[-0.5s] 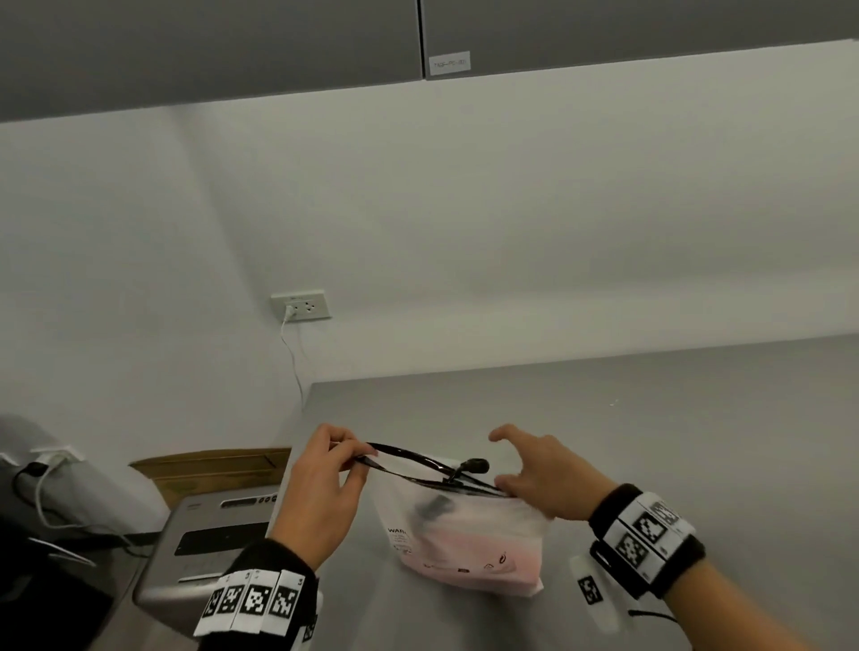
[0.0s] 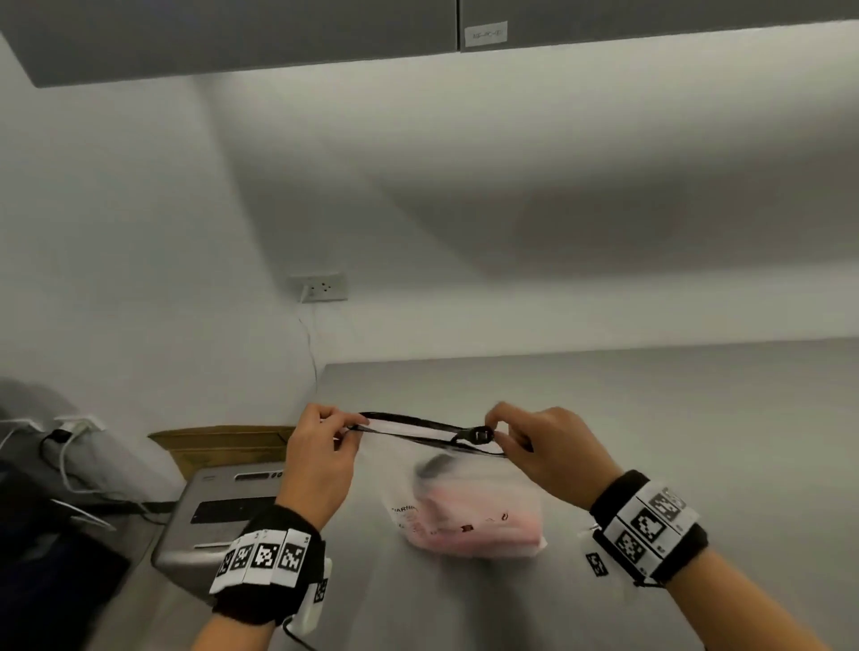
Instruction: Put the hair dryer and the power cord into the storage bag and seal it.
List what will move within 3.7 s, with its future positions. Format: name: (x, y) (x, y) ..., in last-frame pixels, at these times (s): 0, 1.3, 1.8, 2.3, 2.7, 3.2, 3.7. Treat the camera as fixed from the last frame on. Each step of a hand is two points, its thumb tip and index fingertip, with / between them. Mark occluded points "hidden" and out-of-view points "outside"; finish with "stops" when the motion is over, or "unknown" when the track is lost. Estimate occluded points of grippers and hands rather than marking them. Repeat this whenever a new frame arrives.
translucent zip storage bag containing pink hair dryer: (456, 490) (477, 488) (481, 498) (491, 485) (471, 496) (496, 536) (515, 548)
left hand: (358, 429)/(368, 425) (400, 423)/(402, 407) (396, 421)/(376, 397) (388, 408)/(373, 388) (412, 416)/(403, 397) (397, 533)/(408, 525) (467, 596)/(473, 548)
right hand: (498, 434)/(496, 432) (413, 417)/(418, 405) (427, 424)/(434, 424) (605, 433)/(623, 436) (464, 500)/(468, 468) (545, 498)/(542, 499) (627, 611)/(639, 632)

